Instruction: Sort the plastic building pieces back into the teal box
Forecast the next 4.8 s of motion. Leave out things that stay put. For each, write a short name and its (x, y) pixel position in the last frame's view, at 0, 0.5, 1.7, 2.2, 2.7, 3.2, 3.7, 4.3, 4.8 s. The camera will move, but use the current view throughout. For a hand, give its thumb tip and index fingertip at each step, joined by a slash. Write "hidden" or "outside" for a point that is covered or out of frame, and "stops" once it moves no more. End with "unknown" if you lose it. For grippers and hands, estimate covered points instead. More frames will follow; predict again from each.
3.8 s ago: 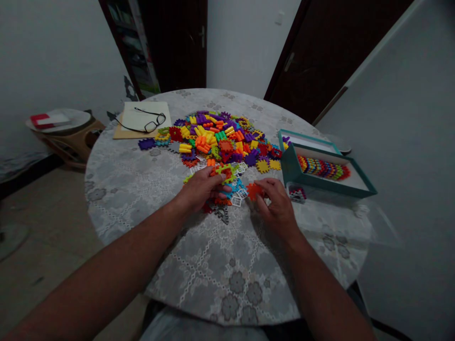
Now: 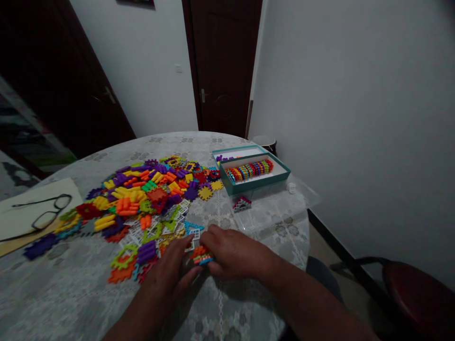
stack of colorful square pieces: (201, 256) (198, 252) (236, 175) stops
left hand: (199, 266)/(197, 240) (199, 264)/(196, 234) (186, 255)/(192, 245) (186, 256)/(193, 247) (182, 251)/(188, 242) (183, 253)/(190, 244) (174, 248)/(182, 239) (174, 249)/(180, 240) (149, 237)/(154, 229)
right hand: (208, 264)/(200, 249) (202, 264)/(198, 249) (230, 183)/(236, 182) (236, 181)/(236, 185) (237, 187)/(234, 187) (236, 185)/(236, 185) (239, 181)/(235, 183) (240, 179)/(235, 182) (215, 190)/(209, 191)

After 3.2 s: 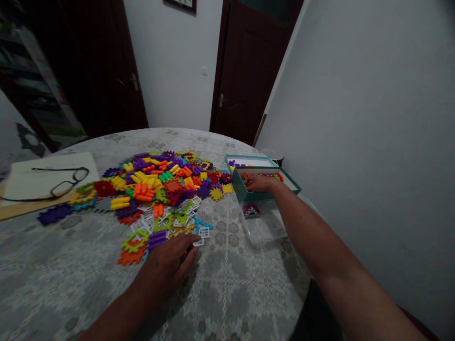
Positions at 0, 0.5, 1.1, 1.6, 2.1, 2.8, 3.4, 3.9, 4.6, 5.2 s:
yellow triangle piece: (183, 230) (183, 230) (183, 230) (183, 230) (183, 230) (183, 230) (183, 230) (183, 230) (198, 229) (198, 237)
orange triangle piece: (182, 251) (182, 251) (182, 251) (182, 251) (182, 251) (182, 251) (182, 251) (182, 251) (196, 248) (198, 245)
left hand: (196, 247)/(201, 240) (189, 240)/(195, 233) (189, 241)/(194, 234) (167, 224)/(171, 218) (146, 223)/(155, 212) (165, 250)/(166, 239) (179, 242)/(183, 227) (167, 234)/(175, 223) (188, 254)/(193, 245) (192, 249)/(193, 247)
right hand: (247, 192)/(246, 192) (250, 189)/(246, 190) (251, 187)/(246, 188) (236, 193)/(230, 192) (202, 238)/(198, 224) (191, 256)/(183, 250) (200, 243)/(196, 231) (210, 242)/(201, 234) (207, 227)/(206, 230) (209, 233)/(207, 235)

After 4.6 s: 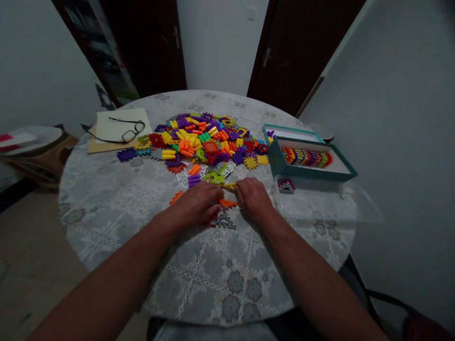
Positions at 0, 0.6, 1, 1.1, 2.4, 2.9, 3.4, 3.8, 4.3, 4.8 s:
yellow triangle piece: (230, 188) (229, 194) (224, 195) (224, 195) (229, 202) (223, 201) (217, 204) (211, 209) (211, 208) (213, 205)
orange triangle piece: (227, 203) (228, 202) (224, 199) (223, 199) (229, 205) (224, 205) (218, 207) (214, 211) (214, 211) (216, 208)
gray triangle piece: (225, 220) (225, 220) (225, 220) (225, 220) (235, 195) (229, 198) stops
left hand: (219, 206)/(224, 201) (222, 204)/(223, 203) (220, 196)/(221, 190) (221, 195)/(223, 187) (225, 207)/(224, 207) (226, 206)/(221, 205) (227, 206)/(226, 201) (226, 208)/(225, 205) (226, 207)/(224, 206) (229, 207)/(226, 202)
right hand: (237, 189)/(235, 191) (238, 194)/(236, 196) (234, 196)/(230, 196) (231, 196)/(227, 196) (242, 193)/(235, 186) (235, 198)/(230, 197) (239, 193)/(229, 191) (227, 174)/(217, 166) (238, 183)/(235, 184) (237, 199)/(228, 193)

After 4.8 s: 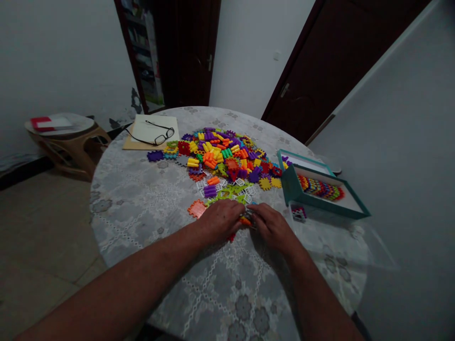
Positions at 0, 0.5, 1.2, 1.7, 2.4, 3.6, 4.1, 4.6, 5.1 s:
yellow triangle piece: (245, 220) (245, 219) (246, 224) (246, 225) (246, 224) (246, 220) (245, 219) (243, 217) (262, 208)
orange triangle piece: (245, 223) (245, 222) (246, 227) (246, 227) (246, 227) (245, 224) (244, 224) (242, 220) (261, 212)
red triangle piece: hidden hidden hidden (235, 175) (250, 189) (249, 217) (248, 215) (255, 211) (264, 205)
left hand: (243, 224)/(240, 218) (241, 225)/(245, 211) (241, 226)/(240, 219) (243, 226)/(240, 221) (241, 227)/(239, 222) (239, 222)/(243, 213) (237, 221)/(239, 214) (237, 221)/(239, 216) (240, 204)/(242, 200)
right hand: (253, 217)/(245, 210) (256, 219)/(246, 210) (253, 212)/(247, 209) (233, 183)/(236, 177) (257, 193)/(255, 194) (257, 218)/(249, 216) (252, 214)/(244, 210) (243, 223)/(241, 214) (266, 215)/(265, 204)

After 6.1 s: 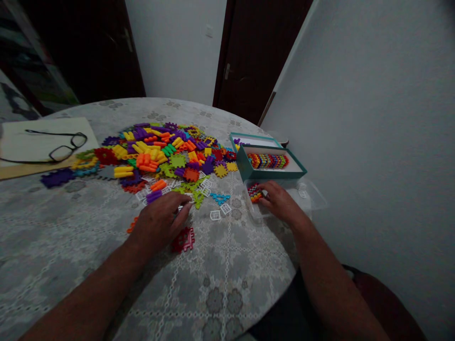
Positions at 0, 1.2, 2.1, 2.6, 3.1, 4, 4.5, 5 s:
yellow triangle piece: (256, 196) (258, 202) (257, 201) (256, 198) (258, 198) (257, 199) (257, 198) (259, 206)
orange triangle piece: (256, 199) (260, 207) (259, 206) (258, 201) (263, 201) (258, 201) (259, 202) (261, 209)
left hand: (191, 205)/(191, 203) (182, 198)/(183, 197) (188, 202)/(188, 203) (187, 204)/(187, 202) (187, 203)/(187, 203) (186, 202)/(186, 202) (172, 195)/(175, 196) (170, 193)/(172, 192)
right hand: (260, 199)/(254, 189) (267, 197)/(263, 196) (263, 211)/(261, 203) (262, 194)/(261, 197) (268, 201)/(263, 194) (264, 199)/(264, 199) (262, 197)/(264, 197) (266, 193)/(265, 194)

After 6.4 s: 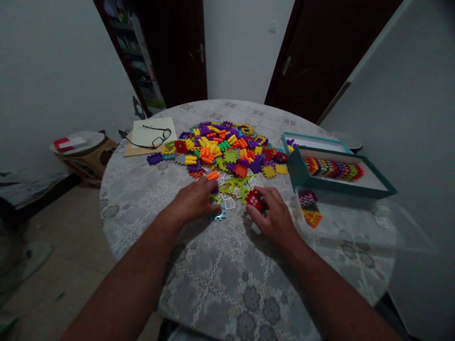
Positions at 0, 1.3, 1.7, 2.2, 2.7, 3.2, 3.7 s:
red square window piece: (255, 199) (244, 211) (241, 215) (242, 206) (245, 201) (213, 182) (209, 179)
lime green square frame piece: (215, 199) (237, 209) (234, 219) (237, 202) (246, 197) (227, 189) (210, 182)
orange square piece: hidden (200, 208) (204, 207) (232, 195) (249, 196) (212, 175) (206, 174)
left hand: (216, 207)/(217, 193) (236, 212)/(246, 194) (206, 213)/(202, 204) (231, 205)/(239, 187) (249, 203)/(249, 196) (213, 177)/(210, 167) (206, 173)/(206, 165)
right hand: (250, 206)/(251, 189) (244, 213)/(240, 204) (243, 217)/(237, 212) (244, 209)/(242, 198) (247, 204)/(247, 196) (254, 199)/(249, 191) (236, 210)/(232, 203)

